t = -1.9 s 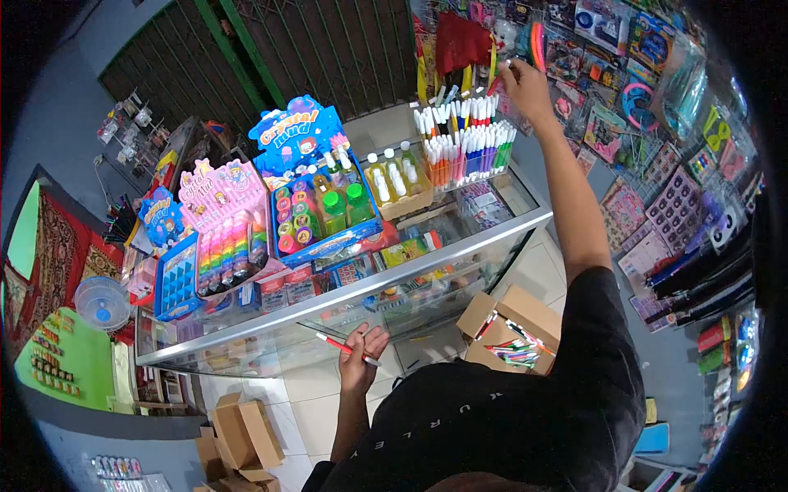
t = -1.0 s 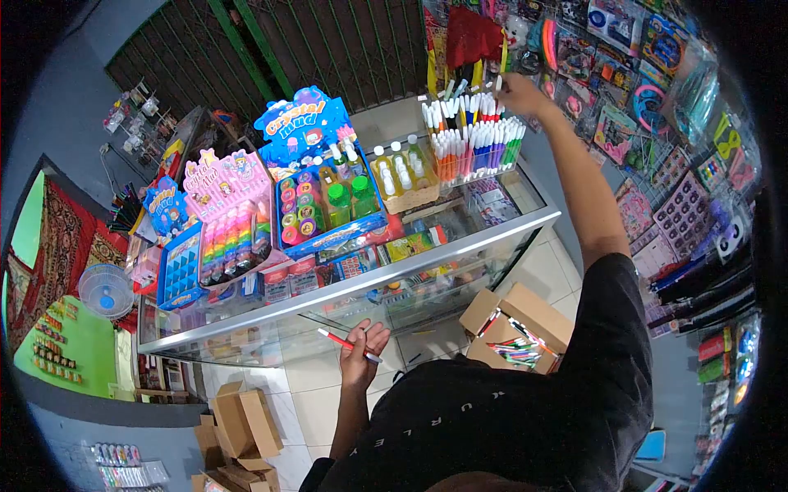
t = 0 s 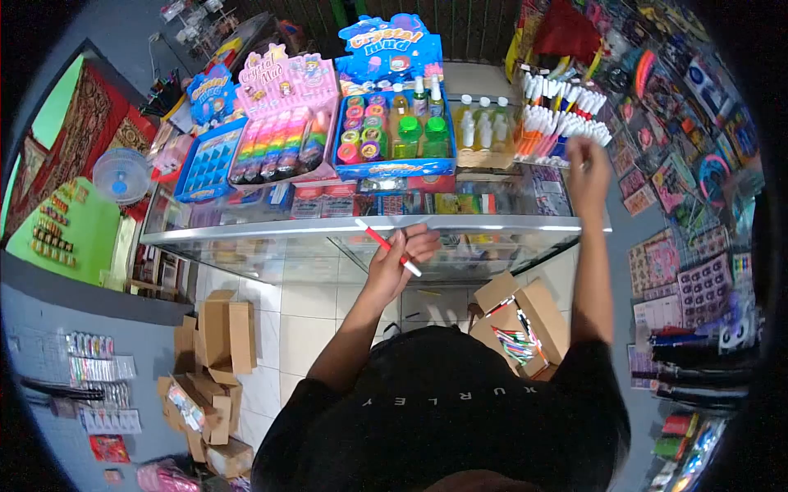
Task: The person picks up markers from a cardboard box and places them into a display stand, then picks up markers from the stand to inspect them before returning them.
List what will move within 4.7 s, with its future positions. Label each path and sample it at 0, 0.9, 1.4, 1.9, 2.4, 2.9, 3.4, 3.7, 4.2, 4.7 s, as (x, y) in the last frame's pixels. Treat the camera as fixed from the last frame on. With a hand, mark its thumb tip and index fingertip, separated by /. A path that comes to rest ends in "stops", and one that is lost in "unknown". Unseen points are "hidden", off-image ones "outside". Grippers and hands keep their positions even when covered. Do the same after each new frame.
red marker with white cap: (388, 247) (579, 171) (614, 112) (615, 83) (606, 72) (587, 84) hidden hidden hidden hidden
left hand: (397, 232)/(424, 227) (407, 261)/(420, 251) (391, 272)/(403, 260) (387, 272)/(396, 262) (381, 275)/(391, 264) (382, 278)/(392, 266) (383, 276)/(391, 265) (398, 272)/(408, 263) (476, 302)/(484, 300) (514, 326)/(515, 326)
right hand: (573, 146)/(574, 139) (609, 190)/(604, 188) (636, 114)/(639, 113) (628, 68)/(630, 69) (621, 54)/(622, 57) (589, 85)/(590, 84) (593, 91)/(595, 90) (566, 179)/(564, 171) (500, 324)/(500, 318) (557, 370)/(557, 368)

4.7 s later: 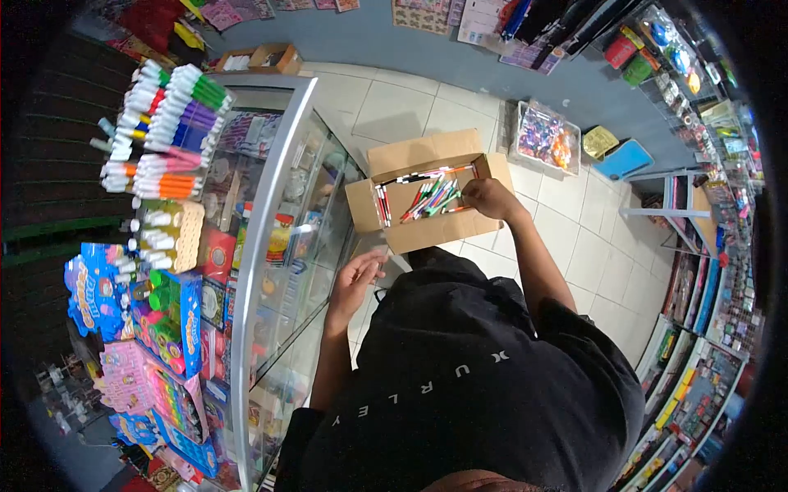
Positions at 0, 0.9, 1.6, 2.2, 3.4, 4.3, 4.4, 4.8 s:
green marker with white cap: hidden hidden hidden (400, 206) (311, 256) (248, 355) (244, 357) (249, 347)
red marker with white cap: hidden hidden hidden hidden (309, 267) (253, 356) (251, 357) (262, 342)
black marker with white cap: hidden hidden hidden hidden (305, 314) (263, 370) (262, 372) (265, 363)
left hand: (374, 264)/(379, 253) (377, 270)/(377, 274) (384, 296)/(385, 298) (384, 304)/(385, 304) (283, 294)/(301, 270) (235, 363)/(238, 352) (232, 367)/(235, 357) (238, 356)/(238, 343)
right hand: (468, 198)/(466, 195) (419, 209)/(418, 205) (422, 194)/(418, 189) (401, 192)/(396, 184) (301, 285)/(307, 299) (281, 347)/(281, 345) (281, 341)/(278, 339) (285, 328)/(277, 320)

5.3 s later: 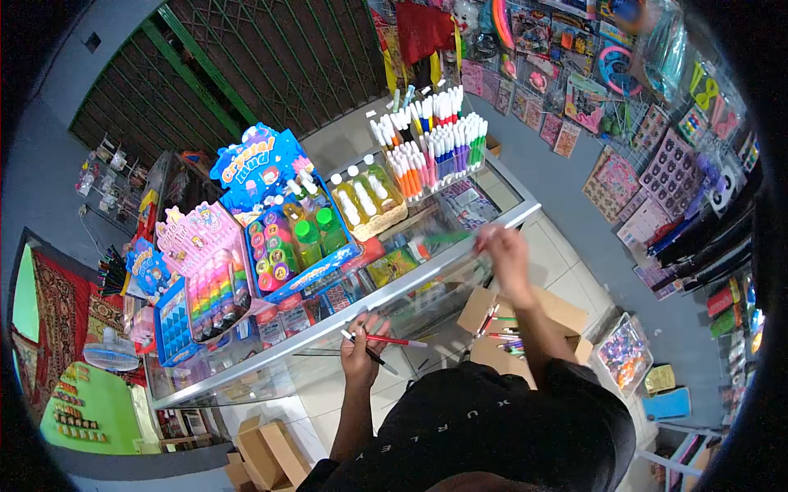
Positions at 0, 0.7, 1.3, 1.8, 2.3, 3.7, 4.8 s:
green marker with white cap: (448, 237) (464, 93) hidden hidden hidden hidden hidden
red marker with white cap: (392, 341) (373, 362) (373, 319) (400, 306) (451, 123) (412, 100) hidden
black marker with white cap: (371, 353) (355, 376) (356, 339) (375, 345) (364, 380) (356, 384) (392, 313)
left hand: (359, 329)/(363, 316) (340, 356)/(343, 342) (337, 318)/(341, 306) (363, 319)/(371, 302) (347, 358)/(353, 340) (340, 365)/(349, 351) (373, 319)/(389, 299)
right hand: (490, 232)/(482, 241) (467, 83)/(470, 83) (404, 321)/(398, 310) (429, 294)/(421, 288) (474, 108)/(475, 106) (413, 68)/(421, 64) (416, 302)/(408, 302)

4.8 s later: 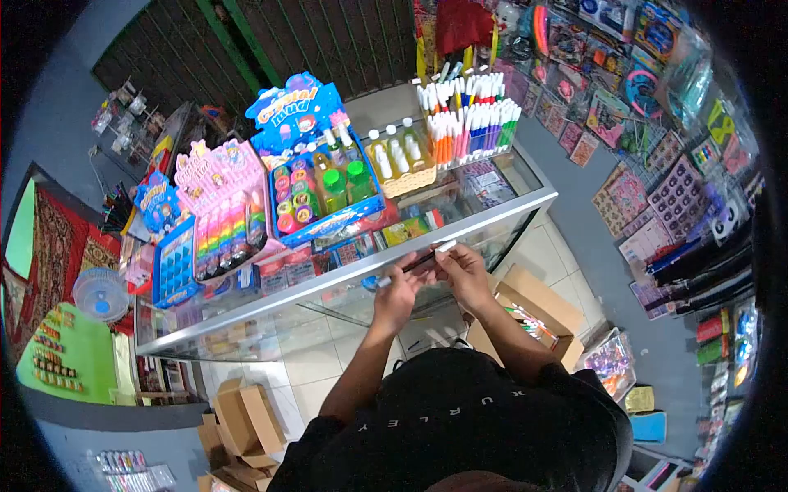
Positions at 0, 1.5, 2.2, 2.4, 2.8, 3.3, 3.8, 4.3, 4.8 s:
open cardboard box of markers: (527, 320) (527, 320) (527, 320) (527, 320) (527, 320) (567, 310) (544, 315) (518, 317) (518, 317)
left hand: (396, 265)/(413, 250) (372, 319)/(374, 301) (436, 303)/(444, 297) (477, 306)/(484, 303) (492, 315)/(497, 312) (488, 318)/(487, 319) (473, 318)/(464, 322) (452, 333)/(444, 340) (448, 329)/(443, 334)
right hand: (442, 253)/(434, 253) (447, 49)/(453, 43) (477, 321)/(478, 319) (508, 316)/(509, 314) (526, 333)/(527, 333) (520, 361)/(520, 367) (507, 344)/(510, 345) (512, 337)/(512, 341) (515, 323)/(515, 324)

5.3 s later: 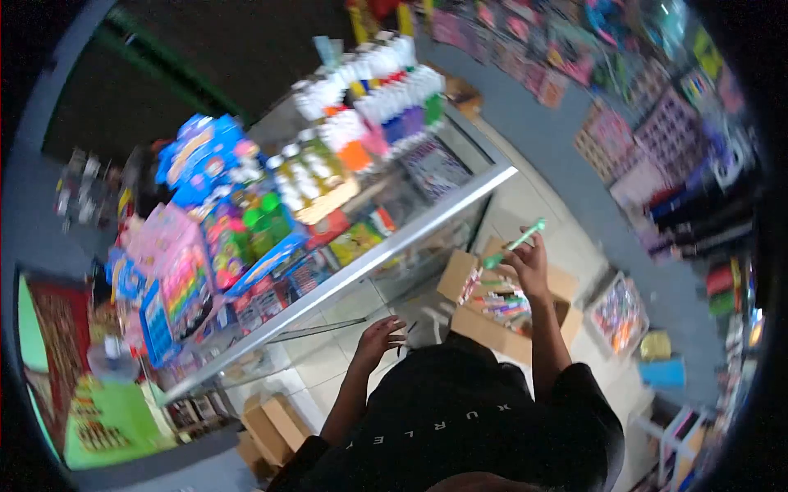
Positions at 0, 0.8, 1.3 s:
mint green pen with figure topper: (515, 244) (286, 47) (297, 65)
left hand: (391, 323)/(398, 318) (319, 363)/(327, 353) (315, 364)/(321, 354)
right hand: (507, 253)/(521, 231) (271, 56)/(285, 41) (290, 71)/(295, 55)

